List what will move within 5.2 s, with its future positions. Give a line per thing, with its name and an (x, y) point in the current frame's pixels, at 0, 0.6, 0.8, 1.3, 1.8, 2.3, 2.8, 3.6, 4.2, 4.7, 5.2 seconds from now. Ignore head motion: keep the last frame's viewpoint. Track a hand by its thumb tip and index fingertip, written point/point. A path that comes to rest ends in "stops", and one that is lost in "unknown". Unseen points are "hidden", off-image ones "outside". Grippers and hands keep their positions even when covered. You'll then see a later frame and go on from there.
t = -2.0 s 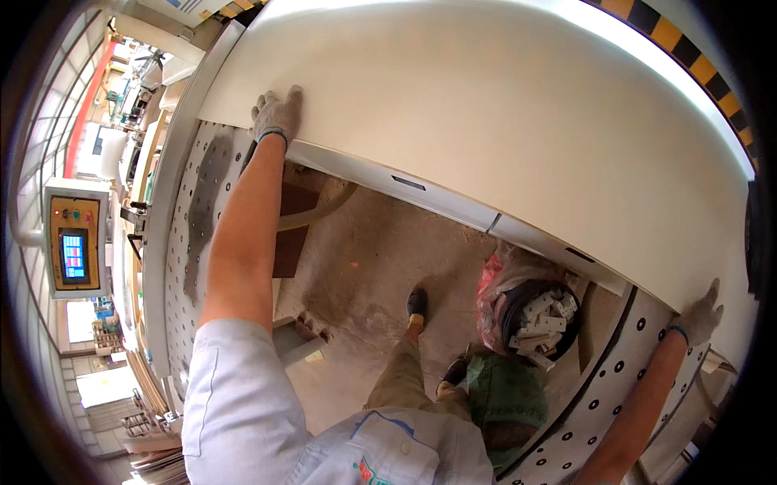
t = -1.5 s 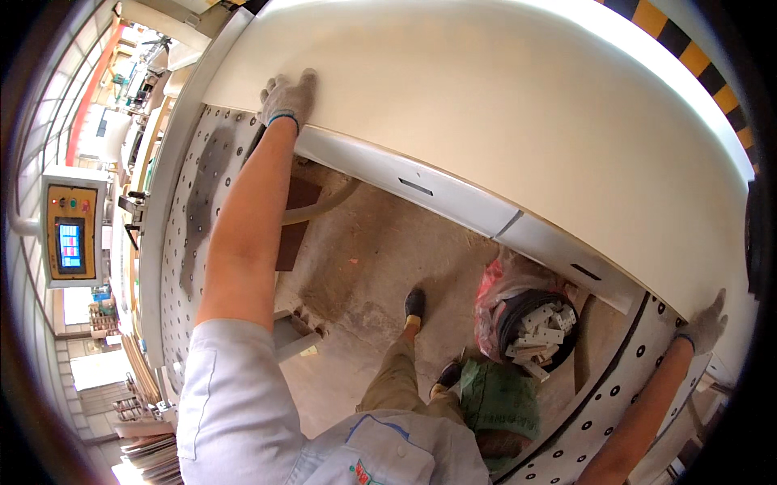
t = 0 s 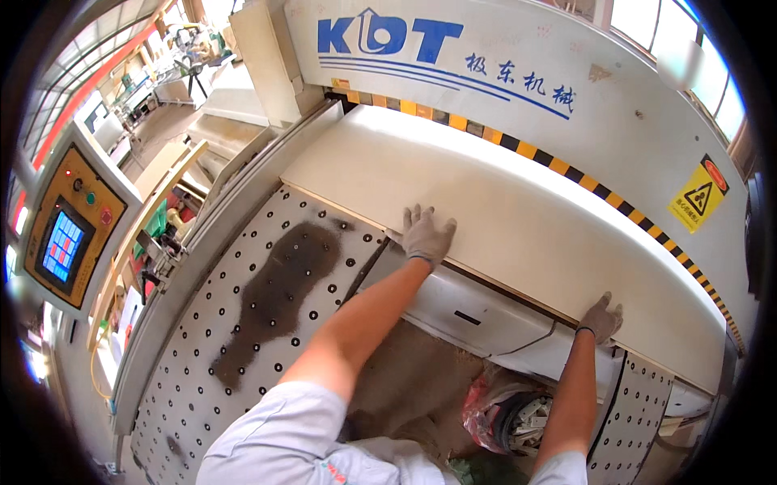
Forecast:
long cream laminated board: (522, 228) (495, 216) (508, 225) (534, 242) (539, 252) (529, 243) (522, 238) (531, 242) (565, 257) (575, 260) (577, 262)
left hand: (451, 221)/(432, 212) (125, 227)/(100, 210) (147, 214)/(140, 197) (121, 206)/(99, 186) (431, 245)/(425, 213) (489, 234)/(477, 201) (484, 216)/(472, 190) (392, 222)/(383, 193) (373, 225)/(362, 190) (373, 224)/(363, 190) unknown
right hand: (609, 292)/(620, 309) (597, 280)/(608, 300) (605, 284)/(618, 298) (608, 291)/(620, 308) (605, 288)/(620, 300) (602, 291)/(615, 304) stops

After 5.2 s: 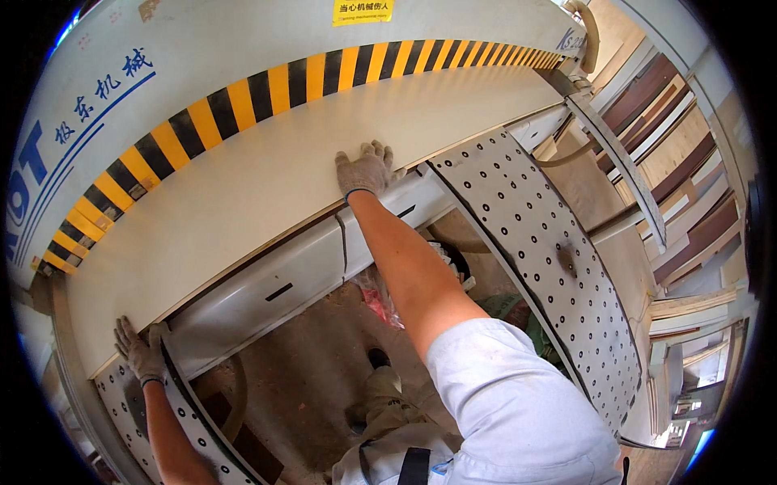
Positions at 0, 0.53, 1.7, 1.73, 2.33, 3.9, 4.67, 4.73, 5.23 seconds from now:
long cream laminated board: (297, 155) (296, 154) (292, 156) (292, 156) (292, 157) (297, 156) (281, 174) (280, 185) (283, 212)
right hand: (342, 156)/(365, 147) (341, 156)/(365, 147) (342, 156)/(365, 147) (342, 156)/(365, 147) (342, 156)/(365, 147) (379, 175)/(397, 172) (399, 169)/(398, 175) (407, 175)/(405, 180) (419, 195)/(413, 204)

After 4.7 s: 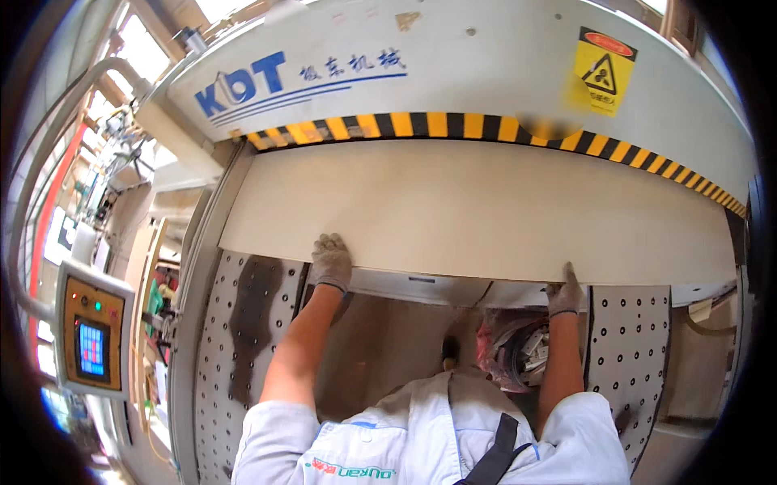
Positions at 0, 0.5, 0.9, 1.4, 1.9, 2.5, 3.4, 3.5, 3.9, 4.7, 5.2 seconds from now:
long cream laminated board: (471, 209) (460, 231) (463, 233) (473, 235) (507, 237) (512, 211) (519, 191) (517, 188) (518, 185) (534, 188) (521, 181)
left hand: (338, 254)/(331, 234) (334, 274)/(325, 252) (356, 297)/(346, 269) (385, 269)/(351, 256) (386, 250)/(347, 246) (383, 216)/(348, 214) (387, 184)/(355, 184) (387, 183)/(355, 183) (385, 179)/(354, 180) (371, 178)/(341, 176) (385, 173)/(352, 172)
right hand: (568, 262)/(565, 265) (565, 284)/(558, 288) (564, 275)/(554, 284) (563, 280)/(553, 288) (594, 291)/(605, 288) (627, 245)/(644, 251) (622, 212)/(637, 219) (622, 209)/(637, 216) (623, 206)/(638, 213) (620, 205)/(635, 212) (619, 200)/(635, 207)

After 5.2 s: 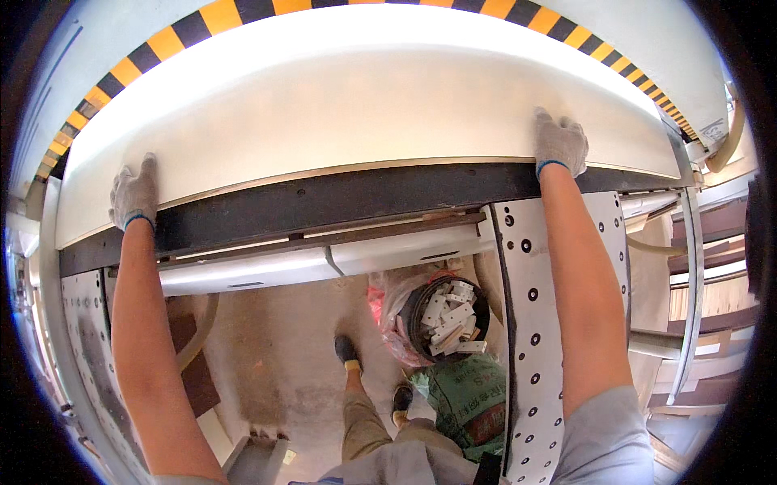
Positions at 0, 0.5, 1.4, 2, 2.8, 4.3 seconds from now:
long cream laminated board: (346, 99) (370, 102) (317, 96) (307, 97) (315, 81) (193, 121)
left hand: (151, 156)/(124, 170) (336, 43)/(299, 24) (183, 153)/(155, 150) (183, 149)/(158, 146) (198, 134)/(176, 128) unknown
right hand: (541, 111)/(566, 122) (543, 119)/(564, 126) (548, 112)/(567, 116) (551, 110)/(570, 110) (553, 123)/(564, 113) (364, 148)/(443, 127)

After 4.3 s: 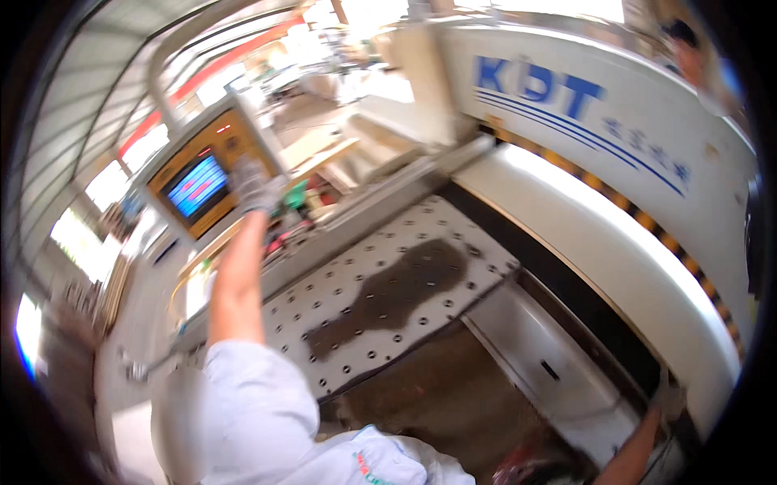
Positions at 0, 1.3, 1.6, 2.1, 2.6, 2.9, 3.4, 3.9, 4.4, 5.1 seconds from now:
long cream laminated board: (613, 261) (637, 291) (633, 287) (630, 282) (661, 310) (666, 321) (667, 320) (667, 322) (660, 313) (637, 300)
left hand: (279, 176)/(249, 154) (371, 371)/(366, 330) (372, 371)/(367, 330) (371, 370)/(367, 331) (369, 365)/(364, 327) stops

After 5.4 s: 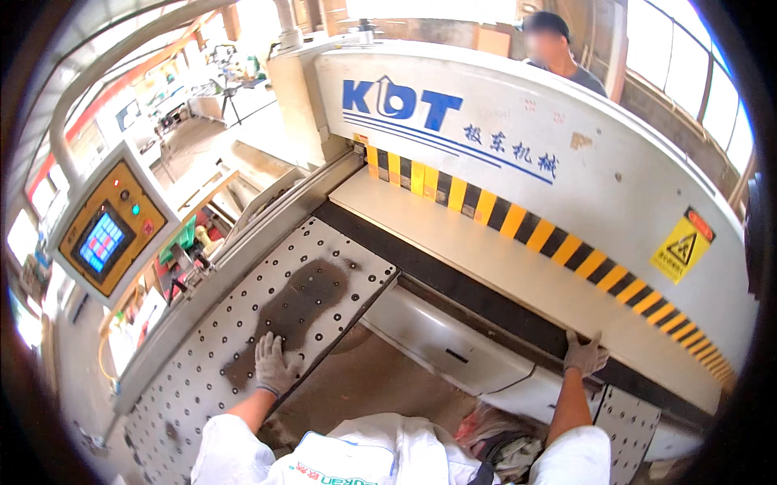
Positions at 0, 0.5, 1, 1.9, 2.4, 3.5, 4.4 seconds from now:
long cream laminated board: (528, 276) (517, 269) (486, 254) (462, 244) (462, 243) (547, 310) outside
left hand: (297, 361)/(277, 336) (342, 268)/(324, 250) (356, 198)/(342, 190) (358, 193)/(344, 192) (358, 193)/(344, 192) (346, 208)/(334, 205) (272, 478)/(278, 476)
right hand: (571, 334)/(603, 333) (571, 335)/(603, 335) (584, 345)/(606, 349) (590, 338)/(606, 347) (589, 336)/(606, 347) (545, 362)/(565, 374) outside

